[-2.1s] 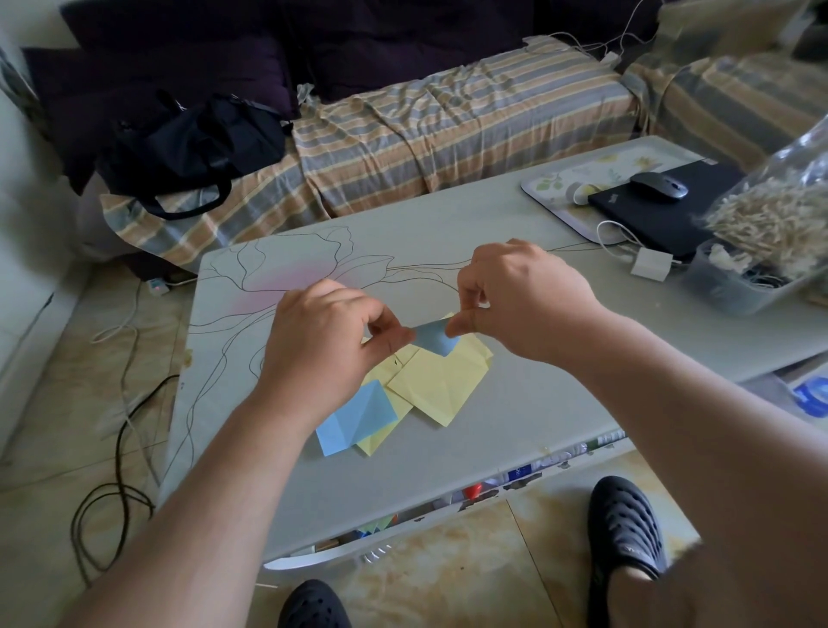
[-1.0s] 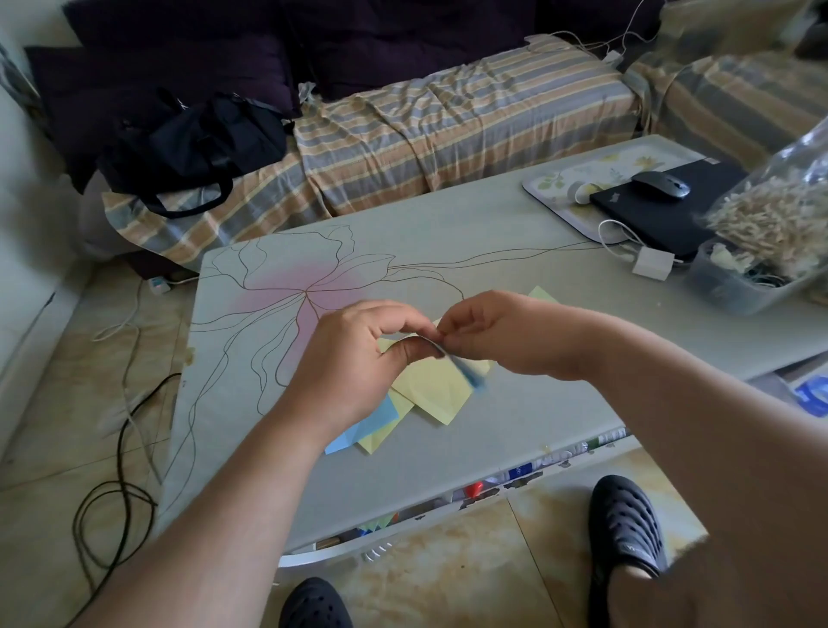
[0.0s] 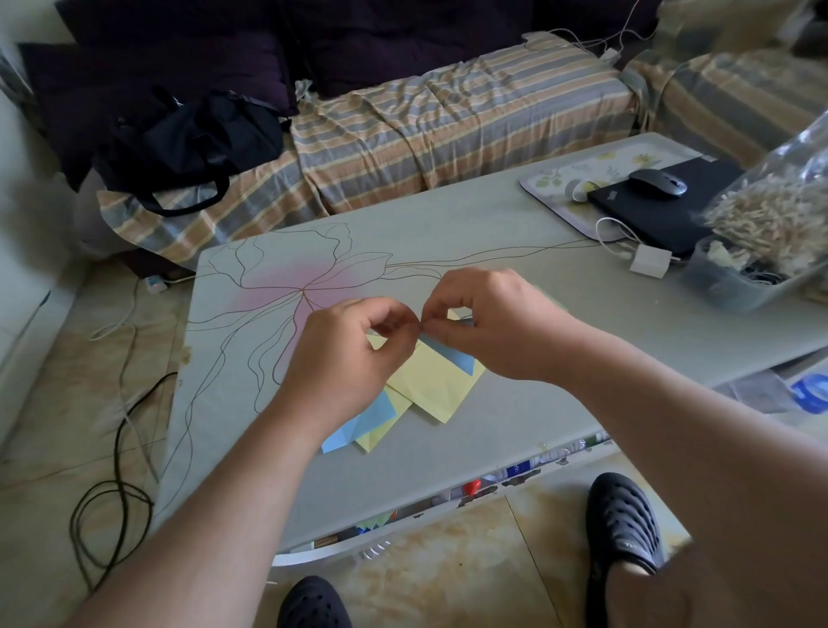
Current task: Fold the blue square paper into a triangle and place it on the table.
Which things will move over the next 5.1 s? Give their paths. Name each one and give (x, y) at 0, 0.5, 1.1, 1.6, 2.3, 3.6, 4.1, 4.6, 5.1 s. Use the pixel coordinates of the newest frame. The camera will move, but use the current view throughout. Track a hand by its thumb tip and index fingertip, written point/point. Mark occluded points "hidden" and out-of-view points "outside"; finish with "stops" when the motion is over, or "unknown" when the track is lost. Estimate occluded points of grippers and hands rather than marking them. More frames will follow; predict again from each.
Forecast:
small blue folded paper: (452, 354) (445, 327) (448, 362) (445, 349) (461, 372) (457, 332) (501, 305) (509, 307) (531, 315)
left hand: (409, 325)/(418, 331) (399, 308)/(406, 317) (419, 329)/(425, 331) (404, 321)/(406, 335) (425, 327)/(428, 335) (429, 324)/(437, 339) (415, 327)/(420, 338) (494, 311)/(489, 314) (504, 325)/(505, 316)
right hand: (426, 323)/(427, 329) (449, 302)/(448, 307) (437, 331)/(455, 332) (444, 319)/(461, 322) (434, 340)/(442, 341) (444, 278)/(455, 288) (505, 255)/(512, 263) (524, 315)/(517, 319) (551, 325)/(553, 330)

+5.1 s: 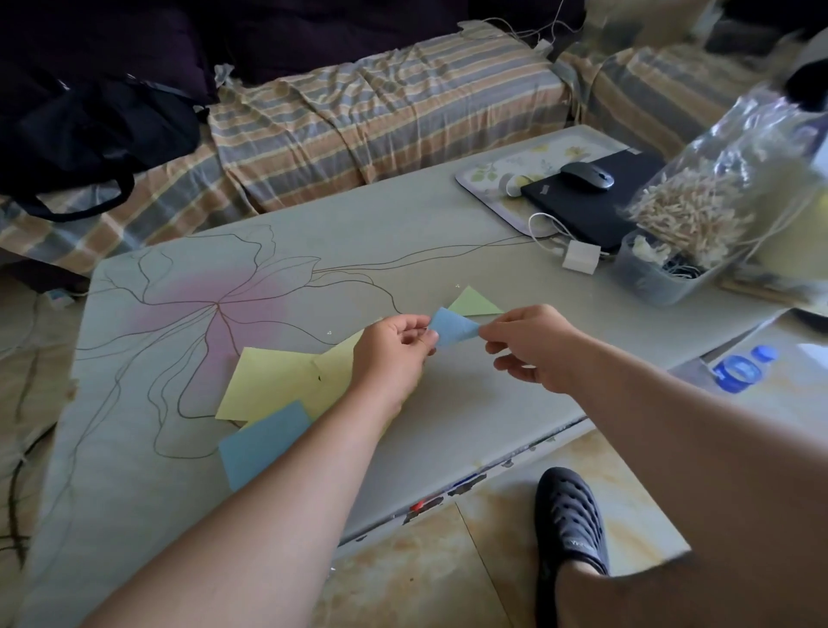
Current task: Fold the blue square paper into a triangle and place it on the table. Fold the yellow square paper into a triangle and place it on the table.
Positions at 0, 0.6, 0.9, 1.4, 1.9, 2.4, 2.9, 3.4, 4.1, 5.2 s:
small blue folded paper: (452, 328) (469, 331) (504, 313) (516, 314) (511, 309) stops
yellow square paper: (311, 440) (311, 440) (311, 440) (311, 440) (374, 402) (326, 448) (90, 447) hidden hidden hidden
left hand: (432, 334)/(432, 325) (437, 356)/(452, 329) (405, 350)/(432, 329) (382, 366)/(377, 352) (394, 408)/(352, 345) (383, 435)/(337, 368) (299, 364)/(300, 340) (210, 354)/(216, 325) (209, 343)/(206, 325) (177, 314)/(157, 270)
right hand: (481, 332)/(484, 337) (500, 339)/(500, 330) (525, 320)/(528, 313) (527, 328)/(520, 315) (449, 353)/(445, 339) (379, 415)/(398, 395) (368, 332)/(358, 312) (321, 324)/(316, 302) (344, 309)/(341, 289) (351, 370)/(279, 367)

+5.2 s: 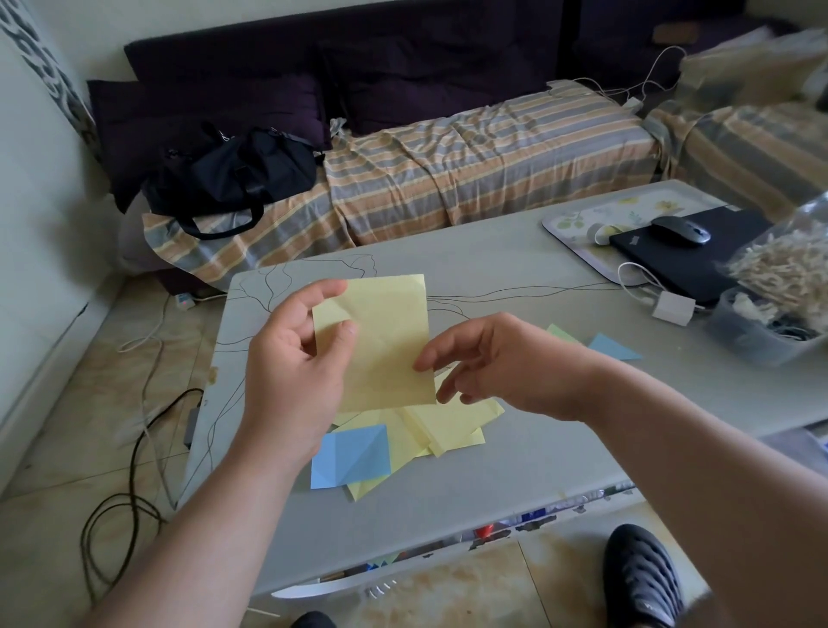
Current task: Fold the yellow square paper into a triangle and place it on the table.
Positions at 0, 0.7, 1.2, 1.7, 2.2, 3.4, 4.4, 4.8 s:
yellow square paper: (375, 342) (407, 335) (414, 344) (410, 333) (413, 327) (421, 354) (422, 350) (428, 356)
left hand: (346, 321)/(347, 287) (407, 379)/(377, 283) (393, 375)/(416, 329) (373, 333)/(397, 314) (392, 335)/(385, 302) (386, 329)/(359, 285) (385, 325)/(366, 295) (387, 328)/(379, 317)
right hand: (469, 384)/(421, 371) (437, 367)/(434, 353) (434, 358)/(445, 352) (427, 336)/(453, 351) (426, 330)/(456, 355) (434, 326)/(438, 314) (430, 326)/(431, 312) (438, 322)/(441, 318)

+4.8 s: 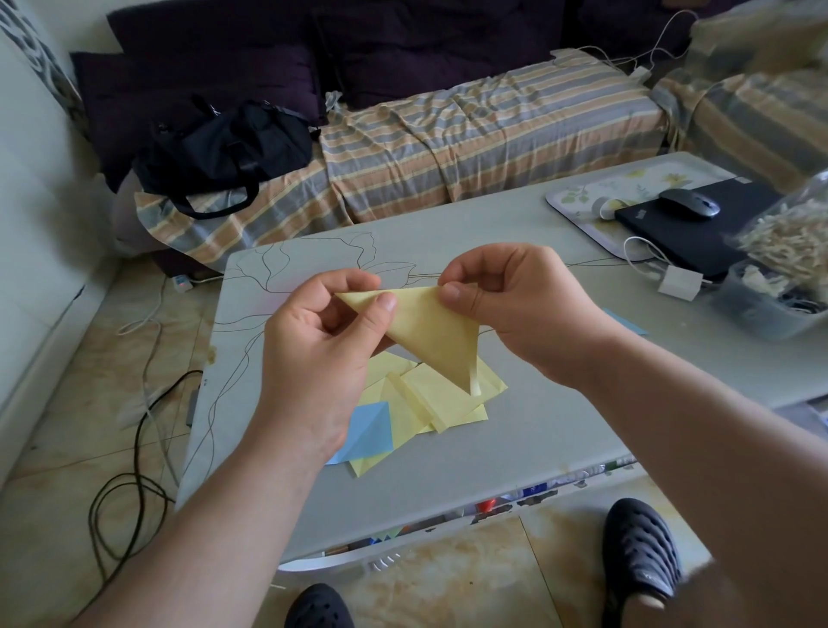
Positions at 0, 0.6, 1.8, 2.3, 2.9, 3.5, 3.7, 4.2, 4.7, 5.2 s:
yellow square paper: (431, 329) (434, 308) (416, 318) (415, 315) (433, 316) (439, 305) (440, 301) (446, 306) (449, 301) (434, 316)
left hand: (388, 300)/(380, 288) (365, 291)/(352, 267) (396, 314)/(391, 299) (394, 310)/(388, 294) (428, 327)/(430, 334) (444, 343)/(443, 360) (456, 350)/(458, 367) (474, 360)/(455, 393) (471, 364)/(458, 393) (419, 318)/(417, 334)
right hand: (441, 293)/(443, 290) (448, 282)/(456, 275) (430, 305)/(434, 290) (443, 294)/(439, 299) (455, 283)/(459, 294) (460, 276)/(465, 288) (461, 274)/(466, 285) (465, 273)/(470, 284) (470, 274)/(472, 282) (456, 286)/(460, 296)

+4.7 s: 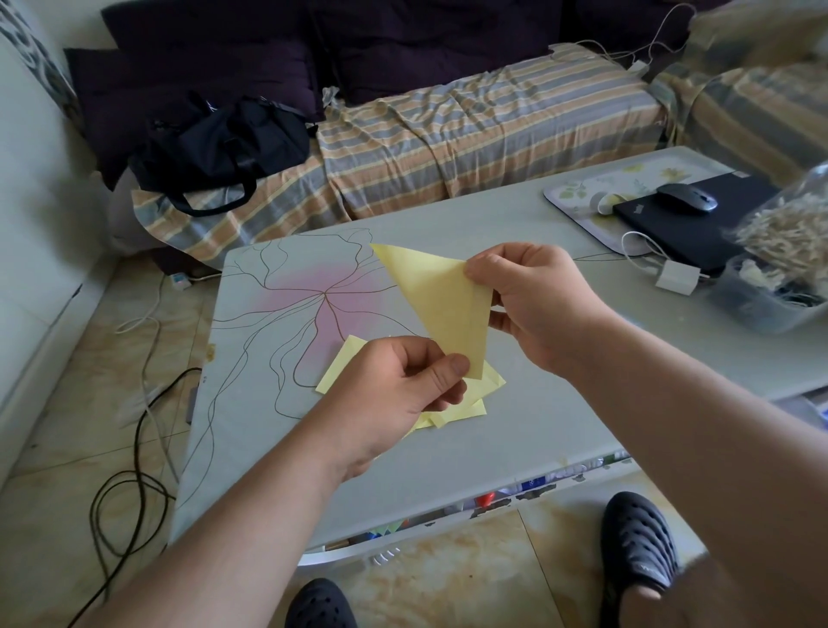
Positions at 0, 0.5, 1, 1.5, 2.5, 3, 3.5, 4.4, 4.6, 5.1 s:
yellow square paper: (446, 297) (432, 311) (430, 319) (428, 322) (426, 312) (428, 274) (415, 272) (415, 306) (416, 326) (423, 353)
left hand: (468, 359)/(457, 388) (417, 314)/(415, 330) (395, 294)/(394, 313) (374, 290)/(374, 304) (358, 276)/(380, 298) (408, 320)/(400, 294) (377, 306)/(381, 295) (371, 308)/(375, 288) (388, 315)/(396, 306) (411, 328)/(416, 332)
right hand: (468, 269)/(470, 277) (454, 281)/(458, 291) (451, 284)/(452, 295) (450, 291)/(449, 300) (450, 283)/(454, 293) (467, 274)/(464, 278) (459, 293)/(442, 284) (452, 298)/(438, 262) (452, 288)/(443, 248) (422, 333)/(422, 333)

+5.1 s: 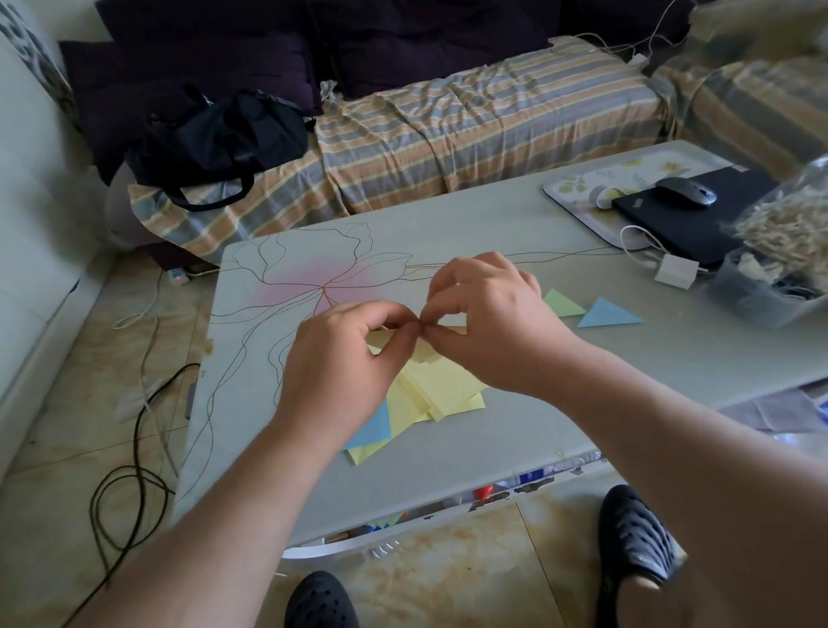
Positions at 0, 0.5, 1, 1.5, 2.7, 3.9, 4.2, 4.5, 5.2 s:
yellow square paper: (422, 346) (422, 344) (429, 356) (412, 334) (434, 354) (421, 268) (425, 258) (421, 242) (430, 240)
left hand: (409, 321)/(414, 324) (404, 329)/(405, 334) (409, 337)/(411, 341) (382, 319)/(384, 323) (409, 340)/(410, 341) (370, 319)/(396, 300) (355, 350)/(401, 282) (384, 324)/(395, 266) (398, 301)/(397, 281)
right hand: (420, 325)/(420, 326) (427, 322)/(425, 324) (427, 331)/(423, 333) (449, 311)/(450, 316) (441, 331)/(453, 328) (437, 316)/(429, 273) (434, 306)/(430, 277) (437, 306)/(429, 274) (421, 299)/(424, 276)

